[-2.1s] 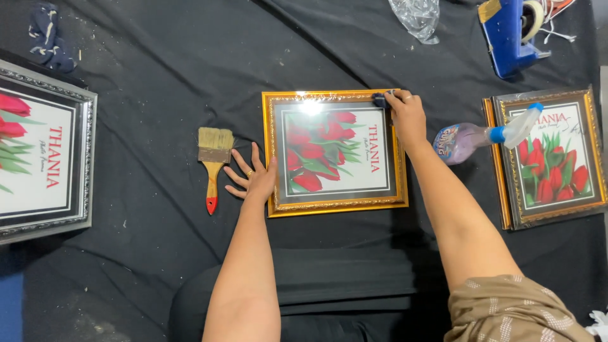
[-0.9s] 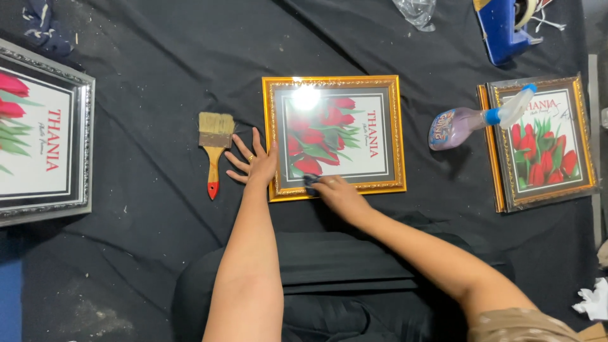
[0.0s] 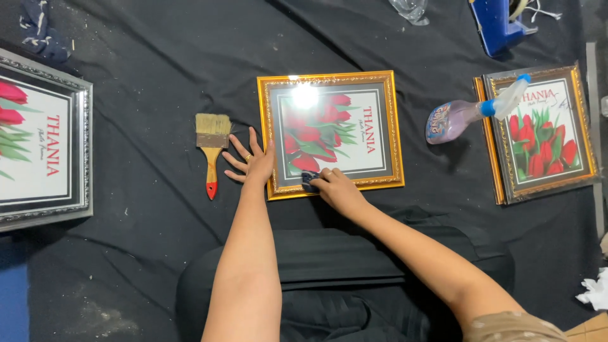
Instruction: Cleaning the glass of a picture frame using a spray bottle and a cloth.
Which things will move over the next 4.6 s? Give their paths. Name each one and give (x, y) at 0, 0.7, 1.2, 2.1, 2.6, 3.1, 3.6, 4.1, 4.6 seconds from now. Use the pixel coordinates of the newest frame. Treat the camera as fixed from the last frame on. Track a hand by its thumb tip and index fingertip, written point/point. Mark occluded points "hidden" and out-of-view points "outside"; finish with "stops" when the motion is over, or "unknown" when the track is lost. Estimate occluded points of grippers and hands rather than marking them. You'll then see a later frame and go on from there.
small dark blue cloth: (310, 180) (362, 178) (382, 178) (282, 181) (272, 131) (275, 151) (281, 160) (268, 99) (270, 119)
right hand: (324, 191)/(314, 183) (373, 188)/(363, 183) (390, 184)/(384, 179) (295, 195)/(283, 188) (283, 138)/(275, 131) (277, 167)/(277, 155) (281, 176)/(281, 165) (271, 105)/(272, 97) (272, 129)/(274, 120)

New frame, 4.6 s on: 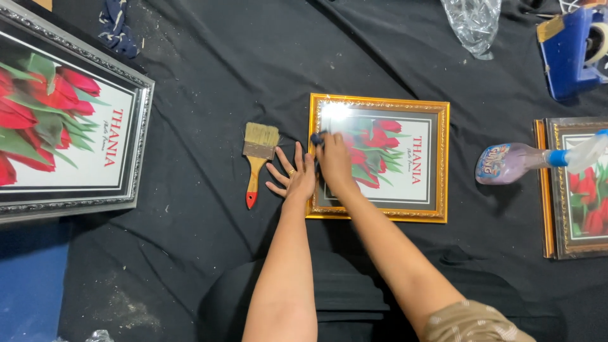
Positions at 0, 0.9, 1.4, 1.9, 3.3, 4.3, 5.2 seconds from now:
small dark blue cloth: (318, 139) (322, 104) (401, 114) (433, 135) (429, 164) (326, 203) (360, 207)
right hand: (319, 148)/(322, 140) (329, 117)/(319, 111) (409, 125)/(400, 116) (437, 148)/(434, 135) (438, 175)/(432, 168) (333, 219)/(325, 209) (364, 221)/(356, 209)

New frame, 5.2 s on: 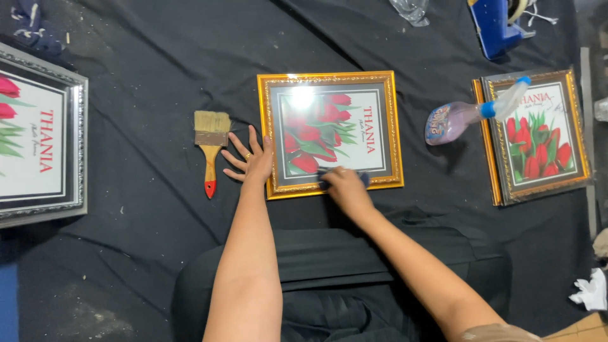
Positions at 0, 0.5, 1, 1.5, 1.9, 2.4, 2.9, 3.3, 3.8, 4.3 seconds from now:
small dark blue cloth: (328, 177) (279, 137) (276, 137) (279, 169) (269, 93) (272, 83) (353, 82) (340, 82) (300, 83) (381, 86)
right hand: (333, 190)/(324, 180) (284, 150)/(277, 140) (275, 147)/(276, 138) (282, 183)/(284, 173) (270, 101)/(274, 93) (275, 97)/(268, 89) (356, 93)/(350, 86) (346, 94)/(338, 86) (304, 94)/(295, 86) (386, 103)/(383, 91)

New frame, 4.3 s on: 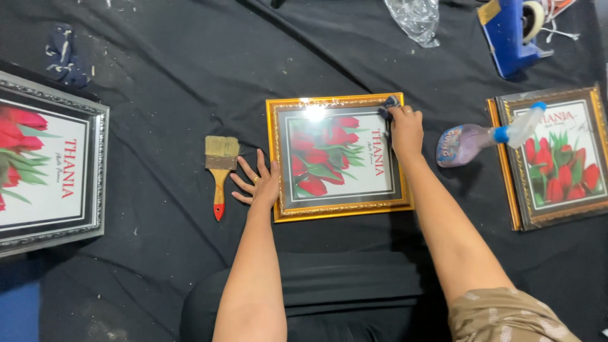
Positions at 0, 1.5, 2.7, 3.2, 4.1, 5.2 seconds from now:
small dark blue cloth: (389, 106) (398, 132) (409, 147) (408, 145) (379, 201) (379, 196)
left hand: (273, 160)/(258, 151) (398, 147)/(403, 141) (408, 155)/(410, 155) (407, 154)/(410, 152) (380, 214)/(386, 208) (384, 205)/(387, 204)
right hand: (395, 124)/(390, 112) (415, 174)/(412, 163) (416, 175)/(410, 165) (414, 176)/(408, 166) (419, 174)/(411, 164) (415, 173)/(409, 160)

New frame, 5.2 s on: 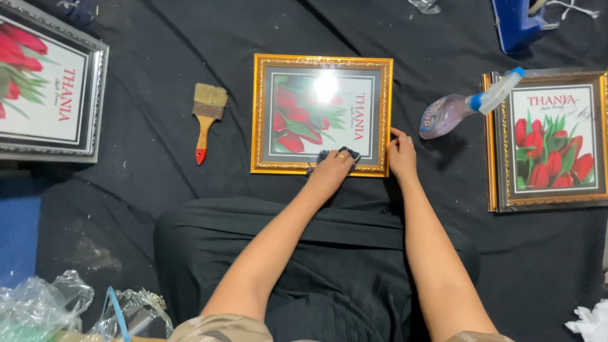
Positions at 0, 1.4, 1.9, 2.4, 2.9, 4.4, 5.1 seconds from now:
small dark blue cloth: (344, 155) (267, 115) (264, 69) (317, 72) (312, 68) (343, 94) (374, 114)
left hand: (347, 165)/(350, 164) (264, 122)/(268, 119) (263, 78)/(266, 74) (323, 79)/(327, 69) (318, 79)/(320, 70) (340, 108)/(349, 99) (374, 136)/(384, 117)

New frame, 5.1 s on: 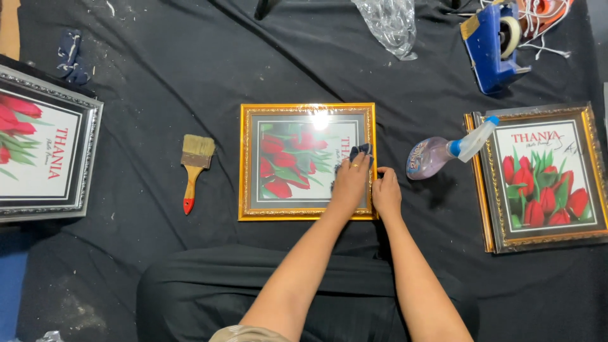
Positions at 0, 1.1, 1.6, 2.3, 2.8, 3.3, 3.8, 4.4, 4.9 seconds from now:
small dark blue cloth: (359, 153) (311, 171) (346, 178) (278, 186) (338, 194) (263, 194) (266, 113) (278, 176) (296, 158)
left hand: (361, 174)/(369, 156) (308, 187)/(319, 175) (344, 190)/(354, 183) (275, 198)/(285, 193) (337, 202)/(341, 201) (255, 206)/(263, 202) (256, 123)/(261, 106) (273, 183)/(286, 175) (294, 169)/(300, 160)

